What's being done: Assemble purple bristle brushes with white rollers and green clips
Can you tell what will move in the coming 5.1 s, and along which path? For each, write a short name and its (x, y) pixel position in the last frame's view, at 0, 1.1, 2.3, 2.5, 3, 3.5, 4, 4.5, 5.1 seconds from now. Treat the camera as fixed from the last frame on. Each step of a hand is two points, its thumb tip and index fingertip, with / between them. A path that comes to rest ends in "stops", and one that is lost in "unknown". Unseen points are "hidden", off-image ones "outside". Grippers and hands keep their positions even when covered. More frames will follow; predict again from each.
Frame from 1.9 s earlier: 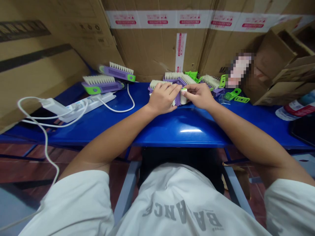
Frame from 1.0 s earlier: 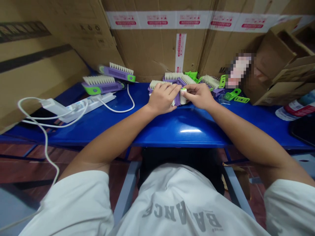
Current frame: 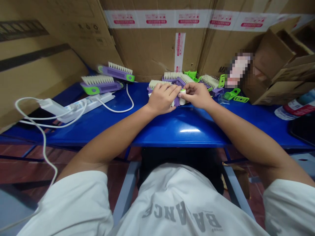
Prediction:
right hand: (175, 98)/(182, 94) (174, 98)/(178, 98) (178, 96)/(178, 95) (177, 97)/(178, 95) (177, 97)/(178, 95) (177, 97)/(178, 95) (177, 97)/(179, 96) (177, 96)/(178, 96) (179, 90)/(179, 91)

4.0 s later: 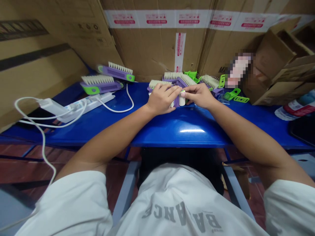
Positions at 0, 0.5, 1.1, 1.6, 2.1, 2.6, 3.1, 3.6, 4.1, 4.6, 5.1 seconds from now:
white roller: (182, 98) (182, 98) (181, 94) (178, 88) (179, 90) stops
clear plastic cover: hidden hidden hidden (202, 102) (202, 102) (200, 102) (200, 105) (198, 109) (193, 111) (190, 111) (190, 103)
left hand: (175, 105)/(181, 89) (175, 105)/(181, 88) (173, 102)/(177, 84) (172, 99)/(173, 78) (172, 100)/(174, 80) (172, 101)/(175, 80) stops
right hand: (177, 97)/(178, 96) (177, 96)/(178, 96) (179, 90)/(179, 91) (188, 86)/(189, 88) (193, 97)/(194, 96) (200, 107)/(192, 97) (199, 110)/(193, 102) (194, 116)/(191, 107) (187, 116)/(182, 109) (186, 113)/(181, 105) (188, 105)/(184, 95)

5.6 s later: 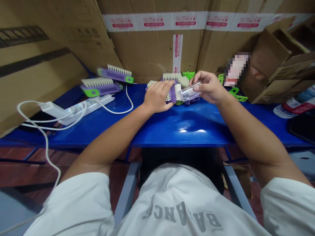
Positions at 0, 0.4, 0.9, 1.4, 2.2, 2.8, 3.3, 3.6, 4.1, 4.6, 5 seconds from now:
clear plastic cover: (190, 92) (191, 83) (188, 85) (187, 88) (186, 89) (184, 91) (183, 92) stops
right hand: (187, 89)/(194, 84) (192, 79)/(196, 76) (187, 87)/(190, 74) (186, 93)/(187, 79) (184, 95)/(185, 80) (183, 97)/(184, 81) (182, 99)/(182, 83) stops

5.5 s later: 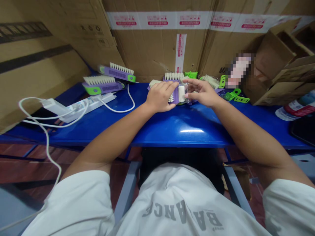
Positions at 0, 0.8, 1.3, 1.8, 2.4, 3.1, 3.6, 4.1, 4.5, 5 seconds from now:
right hand: (183, 99)/(180, 82) (183, 98)/(181, 83) (183, 99)/(181, 84) (182, 109)/(179, 84) (180, 110)/(176, 86) (182, 110)/(178, 88) stops

